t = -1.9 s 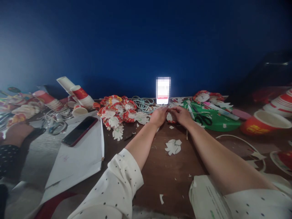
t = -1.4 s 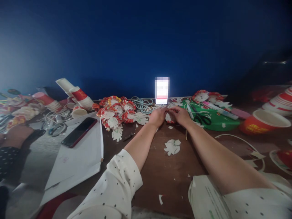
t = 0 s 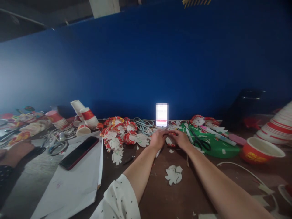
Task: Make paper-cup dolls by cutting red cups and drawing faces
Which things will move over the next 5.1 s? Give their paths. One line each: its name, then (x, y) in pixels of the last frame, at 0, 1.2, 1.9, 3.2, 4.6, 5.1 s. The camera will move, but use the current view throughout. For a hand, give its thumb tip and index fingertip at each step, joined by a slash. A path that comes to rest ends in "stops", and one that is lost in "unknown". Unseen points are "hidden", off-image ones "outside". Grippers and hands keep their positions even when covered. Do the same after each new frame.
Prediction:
red and white paper-cup doll: (170, 141) (171, 138) (170, 139) (169, 137) (167, 131) (169, 129)
left hand: (167, 135)/(169, 133) (166, 133)/(167, 131) (167, 136)/(169, 132) (165, 133)/(166, 129) (162, 130)/(162, 126) (166, 132)/(165, 127)
right hand: (168, 133)/(168, 132) (170, 131)/(169, 129) (167, 133)/(166, 130) (168, 133)/(170, 124) (172, 127)/(175, 123) (168, 131)/(172, 123)

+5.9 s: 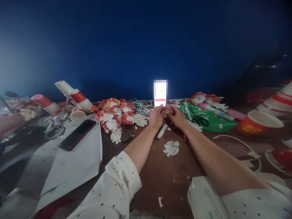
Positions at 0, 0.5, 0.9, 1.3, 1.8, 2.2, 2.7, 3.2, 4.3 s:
left hand: (164, 110)/(164, 105) (162, 110)/(165, 107) (162, 110)/(165, 107) (163, 110)/(165, 108) (164, 112)/(169, 105) (165, 110)/(166, 100) (168, 111)/(162, 105) (165, 110)/(165, 111) (162, 109)/(163, 108)
right hand: (167, 113)/(168, 105) (167, 114)/(167, 106) (167, 113)/(167, 106) (167, 114)/(167, 106) (166, 115)/(165, 106) (167, 112)/(167, 106) (171, 109)/(173, 103) (169, 110)/(172, 102) (167, 112)/(169, 104)

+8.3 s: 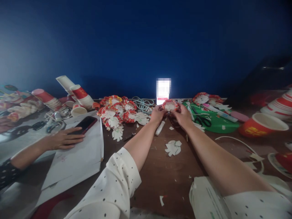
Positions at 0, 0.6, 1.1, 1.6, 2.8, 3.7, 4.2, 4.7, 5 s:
left hand: (167, 109)/(166, 105) (167, 109)/(166, 108) (166, 109)/(166, 108) (172, 111)/(171, 109) (168, 109)/(169, 111) (166, 108)/(167, 109) (165, 108)/(166, 108) (166, 108)/(167, 104) (167, 108)/(165, 102)
right hand: (170, 110)/(174, 102) (168, 111)/(171, 102) (168, 110)/(170, 104) (172, 108)/(175, 104) (171, 109)/(174, 104) (169, 111)/(171, 106) stops

